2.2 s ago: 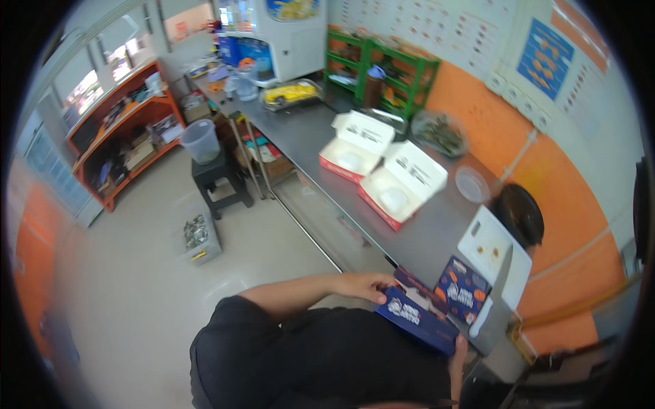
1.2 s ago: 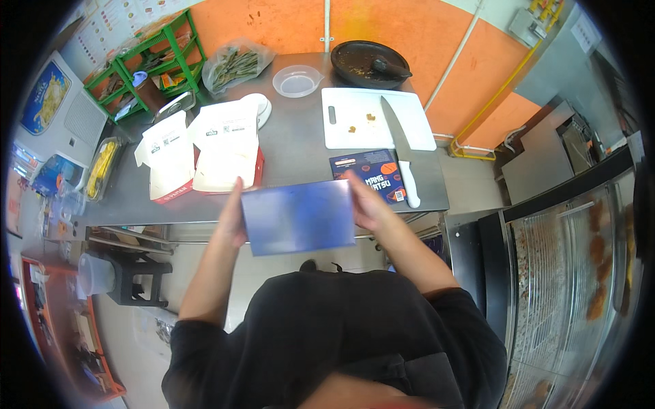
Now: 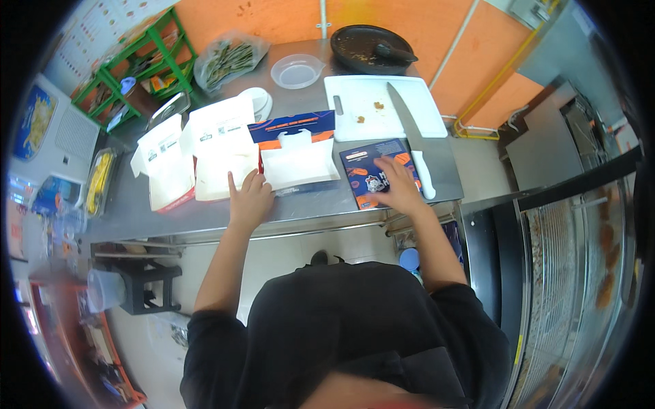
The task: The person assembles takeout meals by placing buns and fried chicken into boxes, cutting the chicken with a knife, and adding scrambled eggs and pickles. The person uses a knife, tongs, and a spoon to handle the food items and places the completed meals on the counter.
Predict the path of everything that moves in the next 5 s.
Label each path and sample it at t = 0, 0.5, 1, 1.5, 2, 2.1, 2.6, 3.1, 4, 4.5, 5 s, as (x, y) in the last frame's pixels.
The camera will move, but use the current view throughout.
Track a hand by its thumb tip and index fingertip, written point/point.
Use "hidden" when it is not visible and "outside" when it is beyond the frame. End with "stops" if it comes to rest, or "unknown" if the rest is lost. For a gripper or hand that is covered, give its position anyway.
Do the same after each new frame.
blue takeout box: (377, 174) (409, 179) (407, 253) (425, 265) (419, 260) (427, 270) (422, 272) (403, 246) (376, 156) (382, 145) (382, 145)
left hand: (270, 198)/(267, 189) (342, 202)/(329, 168) (384, 219)/(393, 231) (406, 236)/(415, 248) (399, 247)/(416, 240) (391, 266)/(405, 260) (380, 257)/(393, 244) (380, 215)/(388, 221) (351, 199)/(339, 177) (358, 248)/(369, 225) (415, 393)/(428, 382)
right hand: (375, 194)/(377, 166) (436, 203)/(434, 189) (431, 260)/(437, 237) (404, 279)/(411, 258) (409, 289)/(411, 274) (423, 290)/(423, 272) (455, 290)/(433, 274) (435, 246)/(422, 246) (417, 173)/(412, 169) (417, 254)/(418, 243) outside

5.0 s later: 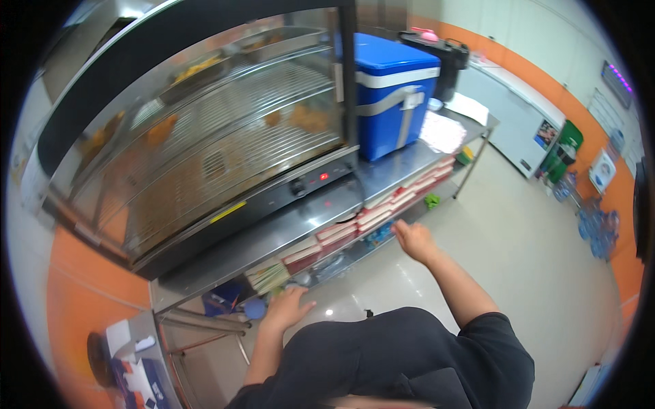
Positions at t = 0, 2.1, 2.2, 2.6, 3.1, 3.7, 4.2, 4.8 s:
white wrapped rice ball: hidden (355, 117) (355, 118) (366, 54) (387, 87) (423, 91) (442, 172) (374, 314)
white wrapped rice ball: hidden (378, 94) (378, 94) (378, 94) (372, 115) (405, 52) (411, 149) (351, 273)
blue cooler lid: (391, 53) (391, 53) (391, 53) (391, 53) (391, 53) (391, 53) (348, 21) (413, 57)
right hand: (391, 233)/(395, 231) (361, 119)/(345, 117) (361, 120)/(345, 118) (385, 52)/(352, 56) (381, 110)/(357, 116) (411, 54)/(380, 50) (359, 28)/(356, 22) (406, 177)/(358, 176)

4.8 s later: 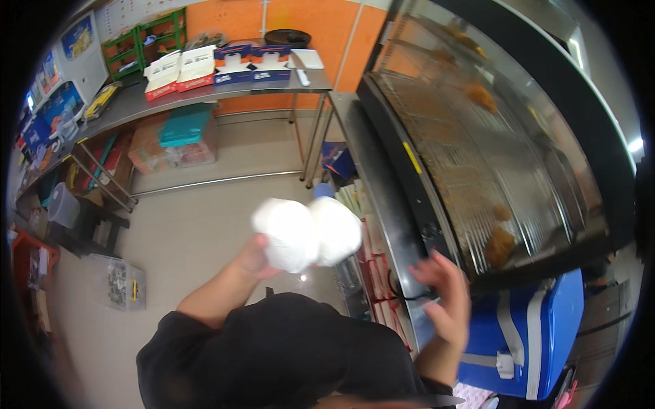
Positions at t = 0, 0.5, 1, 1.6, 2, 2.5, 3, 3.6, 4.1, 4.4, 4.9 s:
white wrapped rice ball: (286, 234) (240, 135) (214, 76) (240, 86) (238, 82) (236, 73) hidden hidden hidden hidden hidden
white wrapped rice ball: (335, 231) (305, 140) (277, 71) (281, 85) (281, 85) (281, 85) hidden hidden hidden hidden hidden
left hand: (253, 239)/(294, 209) (231, 133)/(242, 133) (214, 77)/(207, 76) (239, 79)/(234, 90) (236, 77)/(232, 84) (232, 83)/(232, 76) (148, 107)/(148, 105) (77, 100)/(78, 101) (81, 98)/(83, 97) (98, 97)/(98, 95) (82, 120)/(84, 121)
right hand: (424, 316)/(434, 266) (312, 131)/(304, 133) (273, 71)/(286, 67) (265, 78)/(267, 74) (248, 85)/(245, 78) (241, 85)/(238, 79) (165, 90)/(162, 88) (126, 77)/(128, 78) (135, 68)/(135, 65) (131, 69)/(131, 69) (134, 66)/(142, 64)

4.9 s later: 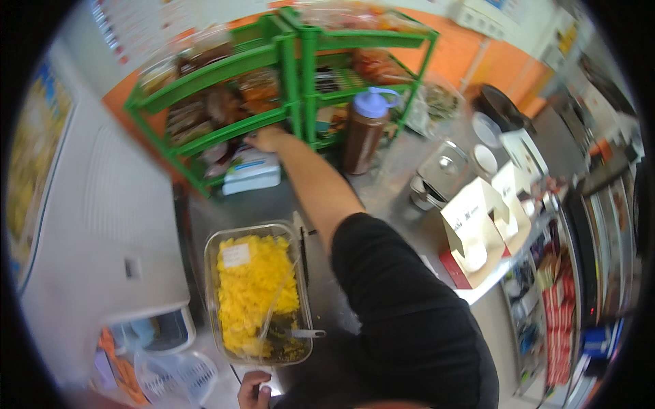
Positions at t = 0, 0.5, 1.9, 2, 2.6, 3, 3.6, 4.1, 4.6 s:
left hand: (268, 385)/(270, 380) (261, 357)/(259, 344) (567, 347)/(570, 339) (572, 341)/(574, 331) (589, 281)/(587, 287) (583, 274)/(582, 280) (578, 276)/(571, 271) (583, 268)/(573, 271) (597, 260)/(595, 244)
right hand: (242, 142)/(254, 130) (282, 216)/(275, 197) (564, 358)/(563, 366) (564, 357)/(562, 365) (577, 307)/(581, 307) (582, 294)/(585, 291) (577, 289)/(579, 287) (578, 292)/(581, 290) (586, 289)/(591, 285)

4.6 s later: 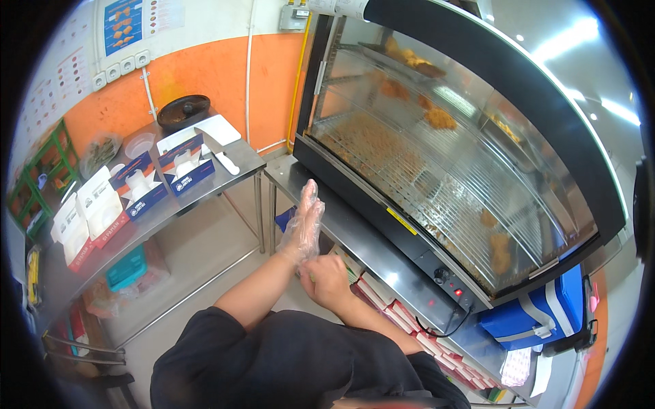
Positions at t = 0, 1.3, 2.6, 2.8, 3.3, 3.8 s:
sliding glass door of food warmer: (384, 118) (384, 118) (457, 134) (457, 139) (457, 136) (461, 148)
left hand: (320, 205)/(310, 182) (279, 182)/(300, 170) (369, 97)/(372, 92) (371, 90)/(373, 86) (368, 80)/(373, 76) (350, 86)/(361, 71)
right hand: (303, 271)/(301, 261) (284, 261)/(286, 245) (394, 178)/(423, 167) (394, 185)/(420, 169) (393, 192)/(412, 169) (390, 194)/(411, 170)

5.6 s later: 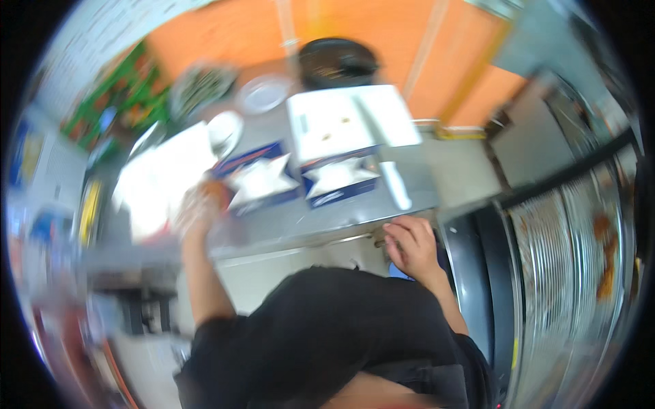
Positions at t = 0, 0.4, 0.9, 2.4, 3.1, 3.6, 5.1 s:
blue takeout box: (340, 177) (340, 177) (340, 177) (340, 177) (340, 177) (340, 177) (288, 191)
fried chicken piece: (215, 194) hidden hidden hidden (195, 200) stops
fried chicken piece: (599, 226) (599, 226) (601, 230) (215, 236) (149, 201) (152, 213) (152, 213)
left hand: (211, 192)/(207, 178) (310, 194)/(305, 157) (593, 248)/(596, 217) (198, 241)/(206, 216) (166, 202)/(152, 189) (155, 211)/(144, 201) (264, 225)/(262, 204)
right hand: (390, 238)/(389, 227) (507, 265)/(517, 262) (524, 358)/(535, 358) (535, 200)/(550, 187) (404, 253)/(404, 249) (372, 267)/(372, 262) (312, 204)/(315, 182)

